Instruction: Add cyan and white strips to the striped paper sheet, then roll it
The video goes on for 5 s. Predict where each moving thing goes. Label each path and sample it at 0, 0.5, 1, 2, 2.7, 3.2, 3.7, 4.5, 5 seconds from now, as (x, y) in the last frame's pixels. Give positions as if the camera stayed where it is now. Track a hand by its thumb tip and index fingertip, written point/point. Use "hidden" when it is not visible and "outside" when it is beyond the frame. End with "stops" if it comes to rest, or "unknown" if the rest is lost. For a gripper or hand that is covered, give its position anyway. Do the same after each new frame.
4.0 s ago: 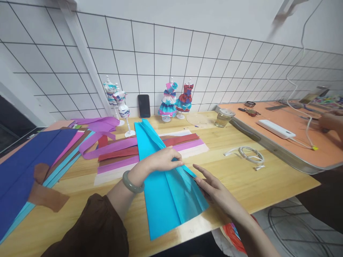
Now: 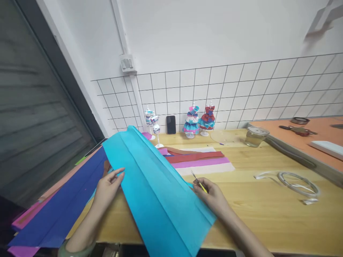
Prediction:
cyan paper sheet: (158, 191) (157, 195) (168, 195) (168, 184) stops
yellow-handled thread snips: (201, 186) (187, 173) (195, 166) (205, 162) (196, 171) (192, 172) stops
left hand: (127, 173)/(126, 169) (125, 187)/(122, 184) (141, 187)/(142, 184) (181, 165)/(181, 169) (183, 166)/(183, 170) (182, 167)/(183, 171) (182, 168)/(184, 171) (183, 168)/(184, 170) (178, 168)/(179, 170)
right hand: (195, 184)/(194, 186) (184, 175)/(183, 175) (192, 168)/(192, 169) (200, 165)/(199, 165) (197, 172)/(200, 177) (193, 172)/(197, 177) stops

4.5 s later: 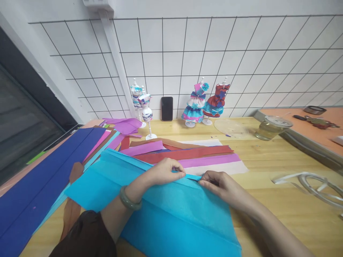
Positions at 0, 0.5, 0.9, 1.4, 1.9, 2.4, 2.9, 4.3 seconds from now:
yellow-handled thread snips: (198, 181) (198, 180) (202, 180) (196, 181) (194, 180) (191, 178) stops
left hand: (185, 175)/(186, 176) (178, 174)/(179, 175) (178, 173)/(178, 175) (178, 173)/(178, 176) (179, 175)/(179, 176) (178, 175)/(178, 176) (178, 175)/(178, 176) (167, 171)/(167, 172)
right hand: (201, 182)/(203, 189) (201, 181)/(203, 187) (203, 180)/(206, 188) (197, 182)/(202, 187) (196, 182)/(202, 186) (192, 181)/(196, 183) stops

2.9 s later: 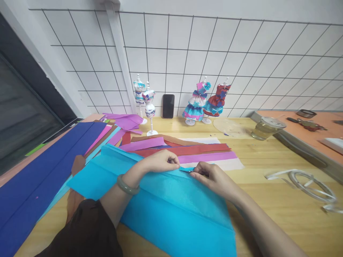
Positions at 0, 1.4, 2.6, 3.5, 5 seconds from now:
yellow-handled thread snips: (191, 172) (192, 172) (182, 170) (182, 170) (173, 167)
left hand: (179, 169)/(179, 170) (169, 165)/(168, 166) (169, 166)/(168, 167) (165, 165)/(166, 165) (161, 164)/(161, 164)
right hand: (192, 174)/(196, 177) (193, 174)/(197, 178) (183, 172)/(187, 174) (184, 171)/(188, 176) (173, 168)/(178, 172)

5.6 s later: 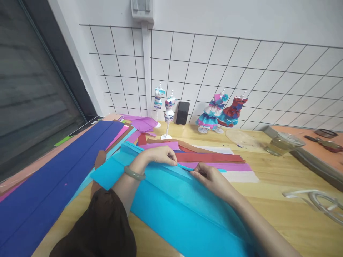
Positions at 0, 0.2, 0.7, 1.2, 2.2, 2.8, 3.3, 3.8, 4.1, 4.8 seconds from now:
cyan paper sheet: (174, 200) (173, 199) (171, 198) (170, 199) (169, 198) (169, 198) (168, 198) stops
yellow-handled thread snips: (192, 171) (192, 170) (191, 171) (182, 169) (183, 168) (184, 168) (185, 170) (176, 167) (176, 167) (178, 168)
left hand: (176, 165)/(176, 166) (171, 164)/(171, 164) (167, 163)/(168, 163) (168, 163)/(168, 163) (167, 164)/(167, 164) (159, 161)/(160, 160) (159, 159)/(160, 160) (159, 160)/(160, 160) (158, 160)/(159, 160) (166, 164)/(168, 163)
right hand: (192, 172)/(198, 177) (192, 172)/(197, 177) (193, 173)/(198, 177) (183, 170)/(187, 173) (183, 170)/(187, 174) (185, 170)/(190, 174) (186, 172)/(191, 176) (177, 168)/(181, 170) stops

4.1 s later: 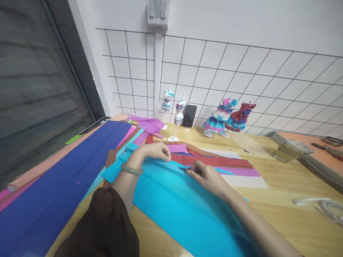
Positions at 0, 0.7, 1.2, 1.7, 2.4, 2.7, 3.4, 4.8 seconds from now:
left hand: (169, 161)/(169, 161) (177, 166)/(178, 164) (180, 166)/(181, 167) (178, 166)/(181, 166) (173, 164)/(182, 160) (172, 164)/(181, 160) (171, 163)/(179, 159) (171, 162)/(177, 158)
right hand: (189, 171)/(192, 173) (189, 172)/(193, 174) (189, 172)/(192, 174) (187, 171)/(190, 173) (187, 170)/(192, 174) (188, 170)/(192, 175) (184, 169)/(188, 172) (182, 168)/(187, 171)

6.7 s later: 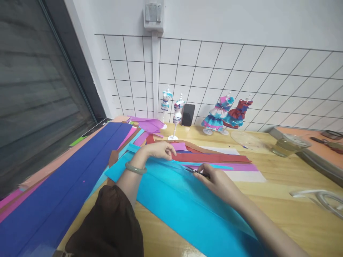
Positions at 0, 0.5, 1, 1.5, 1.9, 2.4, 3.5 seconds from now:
cyan paper sheet: (179, 198) (186, 203) (205, 207) (238, 215) (233, 215) stops
yellow-handled thread snips: (196, 171) (257, 246) (275, 229) (251, 209) (233, 193) (212, 184) (212, 183)
left hand: (171, 161)/(176, 157) (170, 163)/(176, 160) (186, 175)/(188, 170) (205, 200)/(211, 192) (192, 192)/(192, 189) (187, 190)/(190, 187) (203, 186)/(202, 188)
right hand: (196, 175)/(200, 175) (258, 250)/(252, 241) (291, 241)/(271, 230) unknown

